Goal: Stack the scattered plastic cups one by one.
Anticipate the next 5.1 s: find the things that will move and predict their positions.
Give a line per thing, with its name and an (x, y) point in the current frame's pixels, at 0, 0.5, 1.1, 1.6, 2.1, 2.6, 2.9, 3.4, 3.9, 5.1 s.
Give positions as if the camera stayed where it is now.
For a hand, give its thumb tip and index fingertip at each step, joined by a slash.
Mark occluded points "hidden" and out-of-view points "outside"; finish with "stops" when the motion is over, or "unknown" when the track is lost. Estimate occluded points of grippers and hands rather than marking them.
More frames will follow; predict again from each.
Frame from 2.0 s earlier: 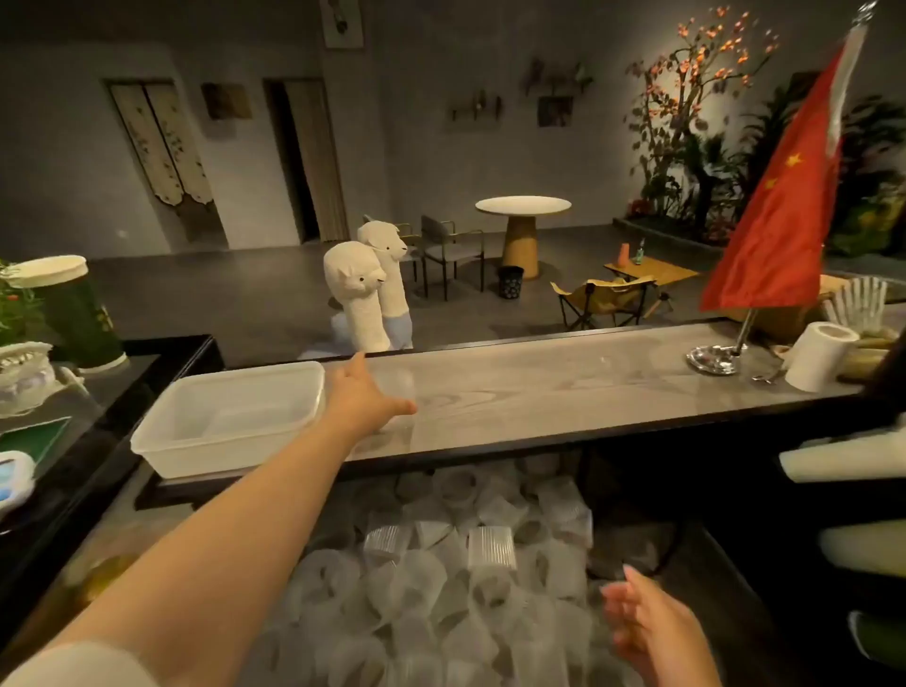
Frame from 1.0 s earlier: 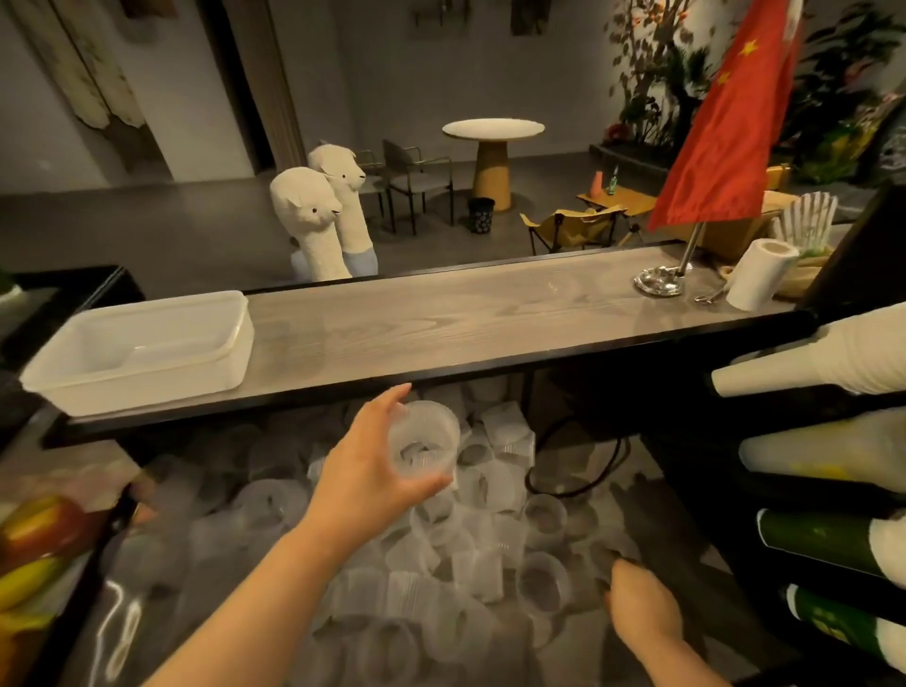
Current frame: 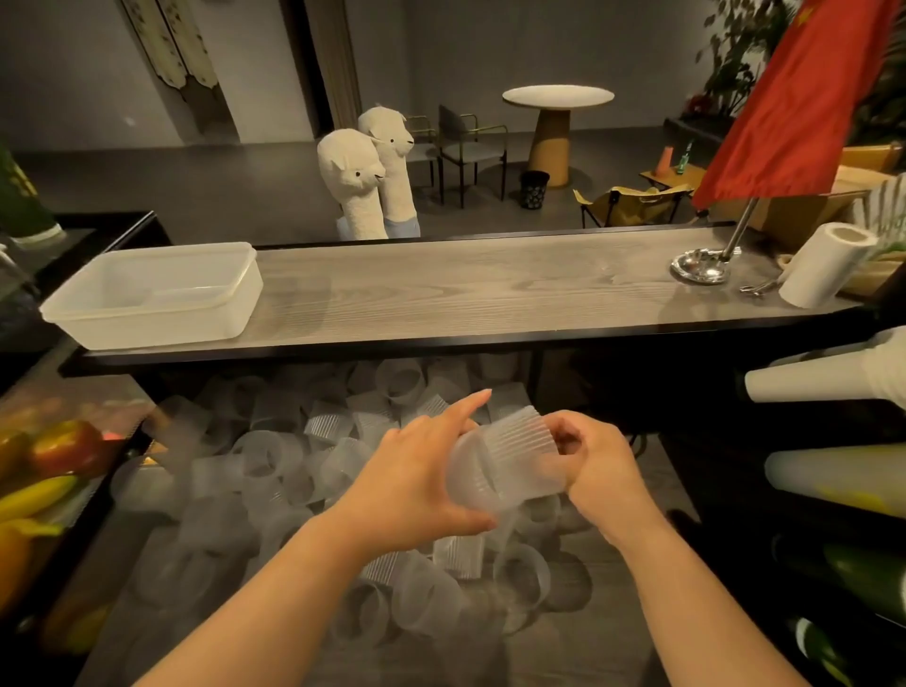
stack of translucent plastic cups: (484, 473) (462, 480) (442, 496) (436, 496) (407, 499) (420, 505) (411, 513) (354, 499) (369, 514) (367, 510)
translucent ribbed plastic cup: (538, 516) (535, 508) (519, 474) hidden hidden hidden hidden hidden hidden hidden
translucent ribbed plastic cup: hidden hidden hidden (567, 497) (543, 502) (476, 475) (434, 491) hidden hidden hidden
translucent ribbed plastic cup: (429, 598) (429, 598) (429, 598) (429, 598) (429, 598) (429, 598) (429, 598) (415, 594) (431, 467) hidden
left hand: (500, 520)/(488, 384) (479, 520)/(470, 427) (451, 540)/(455, 443) (453, 543)/(457, 448) (423, 550)/(407, 438) (436, 563)/(429, 439) (434, 564)/(428, 443) (368, 551)/(358, 447) (380, 568)/(376, 455) (378, 559)/(374, 455)
right hand: (523, 459)/(519, 436) (532, 501)/(536, 504) (516, 471)/(510, 458) (488, 463)/(478, 461) (551, 513)/(542, 515) (484, 452)/(465, 443) (434, 486)/(425, 490) (416, 630)/(421, 587) (444, 477)/(444, 465) (433, 517)/(458, 506)

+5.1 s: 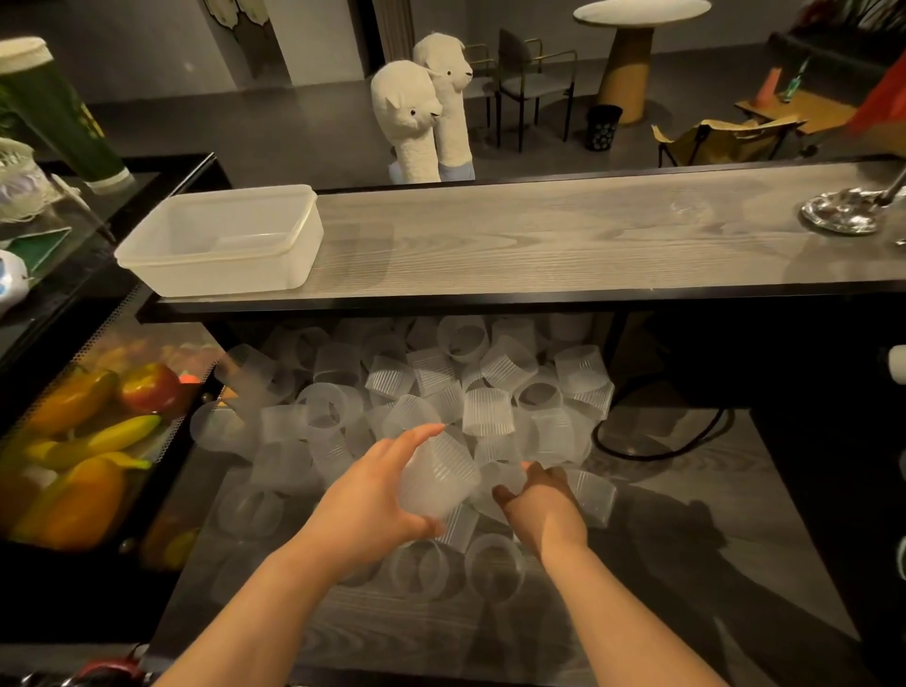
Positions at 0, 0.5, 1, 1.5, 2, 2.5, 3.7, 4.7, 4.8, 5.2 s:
stack of translucent plastic cups: (436, 476) (433, 473) (479, 445) (454, 430) (484, 455) (503, 472) (481, 442) (505, 428) (510, 427) (481, 442)
translucent ribbed plastic cup: (500, 490) (520, 460) (498, 423) hidden hidden hidden hidden hidden hidden hidden
left hand: (448, 526)/(444, 419) (438, 524)/(448, 410) (485, 498)/(485, 371) (457, 477)/(459, 380) (479, 507)/(486, 378) (507, 524)/(512, 407) (487, 498)/(477, 374) (499, 484)/(511, 362) (502, 486)/(518, 363) (476, 501)/(479, 380)
right hand: (498, 482)/(522, 472) (516, 451)/(531, 429) (509, 424)/(502, 393) (536, 428)/(562, 418) (554, 430)/(550, 397) (649, 495)/(673, 447) (558, 418)/(541, 396) (549, 400)/(530, 395) (532, 412)/(515, 413) (533, 515)/(548, 495)

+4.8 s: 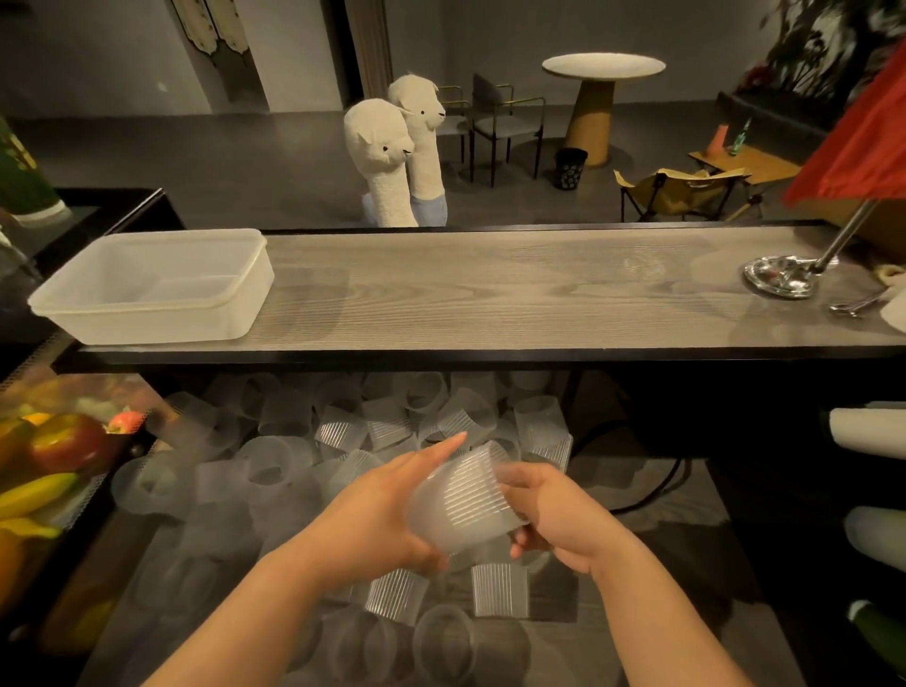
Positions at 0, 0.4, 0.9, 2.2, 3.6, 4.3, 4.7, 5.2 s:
stack of translucent plastic cups: (456, 503) (425, 518) (415, 553) (374, 560) (404, 567) (384, 555) (302, 538) (298, 505)
translucent ribbed plastic cup: (500, 588) (494, 590) (509, 569) hidden hidden hidden hidden hidden
translucent ribbed plastic cup: hidden (532, 515) (532, 515) (532, 515) (517, 522) (416, 524) hidden hidden
translucent ribbed plastic cup: hidden hidden hidden hidden hidden hidden (443, 536) (409, 479)
left hand: (447, 568)/(466, 433) (418, 586)/(425, 450) (394, 624)/(411, 485) (370, 629)/(367, 487) (386, 642)/(399, 497) (367, 633)/(375, 489) (290, 620)/(289, 476) (267, 577)/(298, 441)
right hand: (481, 482)/(465, 482) (487, 585)/(504, 560) (514, 554)/(522, 556) (517, 544)/(530, 520) (515, 516)/(535, 478) (453, 514)/(430, 478) (422, 542)/(459, 504) (399, 477)/(419, 437)

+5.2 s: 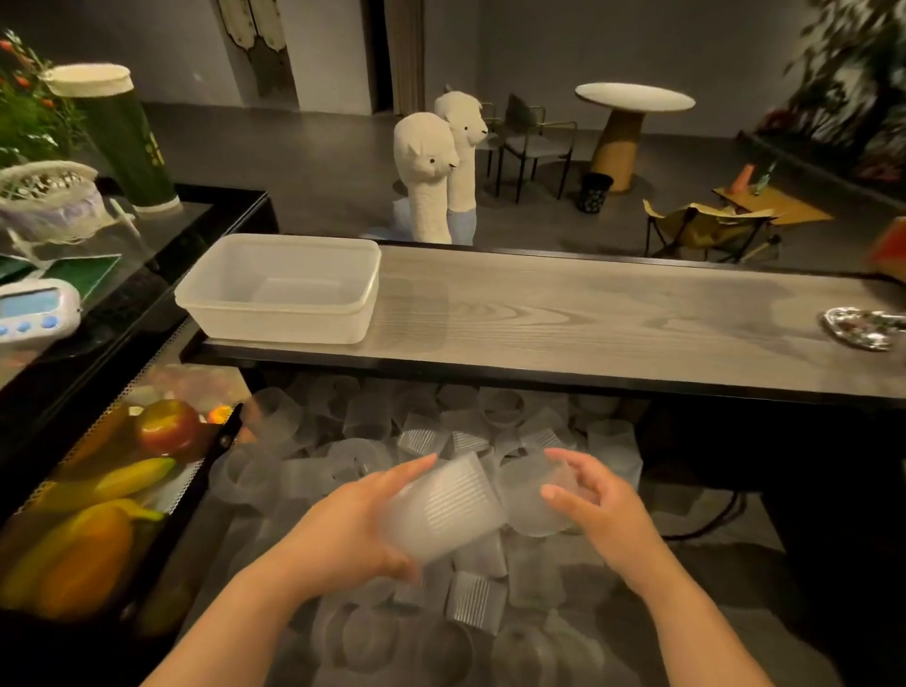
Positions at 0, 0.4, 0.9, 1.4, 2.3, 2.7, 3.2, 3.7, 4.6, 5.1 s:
stack of translucent plastic cups: (443, 509) (460, 493) (443, 495) (433, 511) (448, 511) (453, 528) (460, 532) (443, 530) (409, 530) (421, 510)
translucent ribbed plastic cup: (538, 493) (533, 475) hidden hidden hidden hidden hidden hidden hidden hidden
translucent ribbed plastic cup: hidden hidden (540, 503) (584, 503) hidden hidden hidden hidden hidden hidden
translucent ribbed plastic cup: (525, 657) (525, 657) (525, 657) (525, 657) (524, 659) (569, 516) (555, 484) hidden hidden hidden
translucent ribbed plastic cup: (476, 601) (476, 601) (476, 601) (476, 601) (476, 601) (476, 601) (476, 601) (476, 601) (512, 510) (478, 473)
left hand: (418, 574)/(439, 448) (436, 563)/(462, 430) (425, 563)/(438, 436) (399, 571)/(425, 453) (426, 578)/(436, 454) (421, 595)/(438, 471) (426, 599)/(446, 472) (405, 594)/(427, 478) (366, 590)/(393, 476) (385, 572)/(406, 467)
right hand: (533, 490)/(542, 454) (528, 432)/(510, 429) (533, 550)/(521, 515) (598, 523)/(599, 497) (531, 648)/(544, 619) (594, 525)/(587, 499) (567, 480)/(557, 450) (503, 490)/(492, 493) (507, 534)/(528, 485) (512, 493)/(495, 455)

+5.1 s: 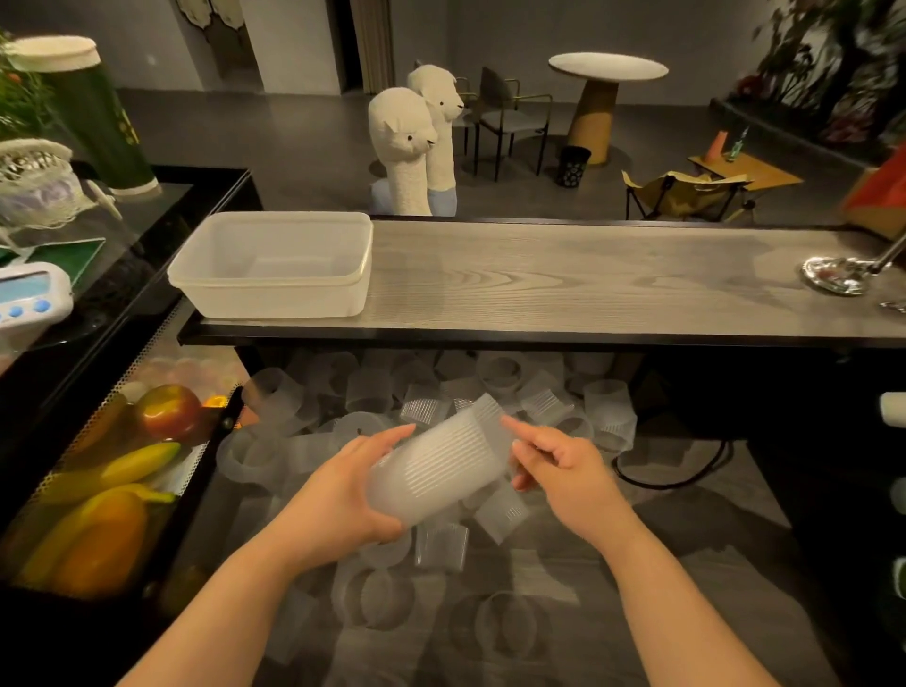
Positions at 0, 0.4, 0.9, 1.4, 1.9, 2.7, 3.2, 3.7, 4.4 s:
stack of translucent plastic cups: (433, 467) (429, 460) (440, 474) (450, 474) (452, 453) (453, 434) (439, 434) (411, 449) (413, 455)
translucent ribbed plastic cup: (507, 623) (507, 623) (553, 436) (540, 426) (540, 403) (582, 336) (495, 389) hidden hidden
translucent ribbed plastic cup: (501, 513) (501, 513) (501, 513) (501, 513) (501, 513) (501, 513) (501, 513) (510, 517) (463, 386)
left hand: (403, 528)/(416, 428) (400, 522)/(403, 420) (404, 532)/(422, 431) (416, 534)/(432, 432) (422, 511)/(437, 418) (425, 488)/(440, 402) (413, 496)/(420, 404) (398, 503)/(378, 415) (422, 518)/(395, 433)
right hand: (519, 446)/(501, 411) (530, 578)/(528, 567) (560, 452)/(543, 431) (545, 448)/(512, 432) (548, 424)/(519, 410) (584, 365)/(567, 352) (517, 420)/(498, 387) (502, 518)/(523, 492) (483, 385)/(469, 382)

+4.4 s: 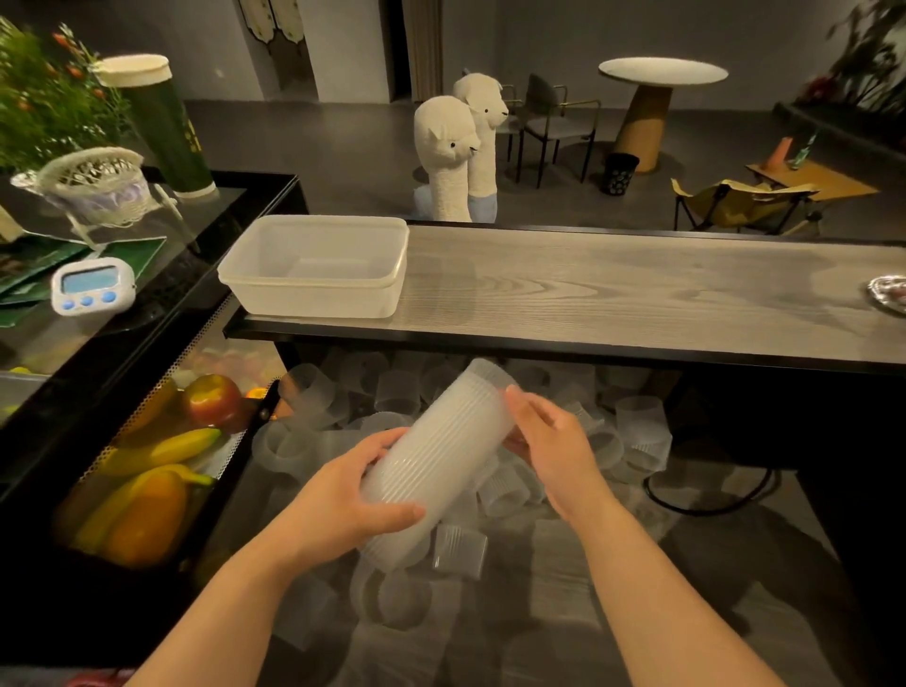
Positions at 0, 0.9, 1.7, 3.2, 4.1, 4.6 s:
stack of translucent plastic cups: (432, 458) (349, 452) (369, 438) (362, 443) (417, 479) (503, 475)
translucent ribbed plastic cup: hidden hidden hidden (429, 419) (482, 421) (551, 444)
left hand: (437, 522)/(417, 435) (337, 523)/(324, 425) (345, 505)/(347, 412) (341, 514)/(337, 420) (371, 552)/(396, 452) (459, 539)/(486, 447)
right hand: (507, 393)/(493, 389) (464, 441)/(482, 407) (472, 432)/(462, 414) (436, 442)/(441, 406) (500, 440)/(510, 443) (584, 465)/(570, 426)

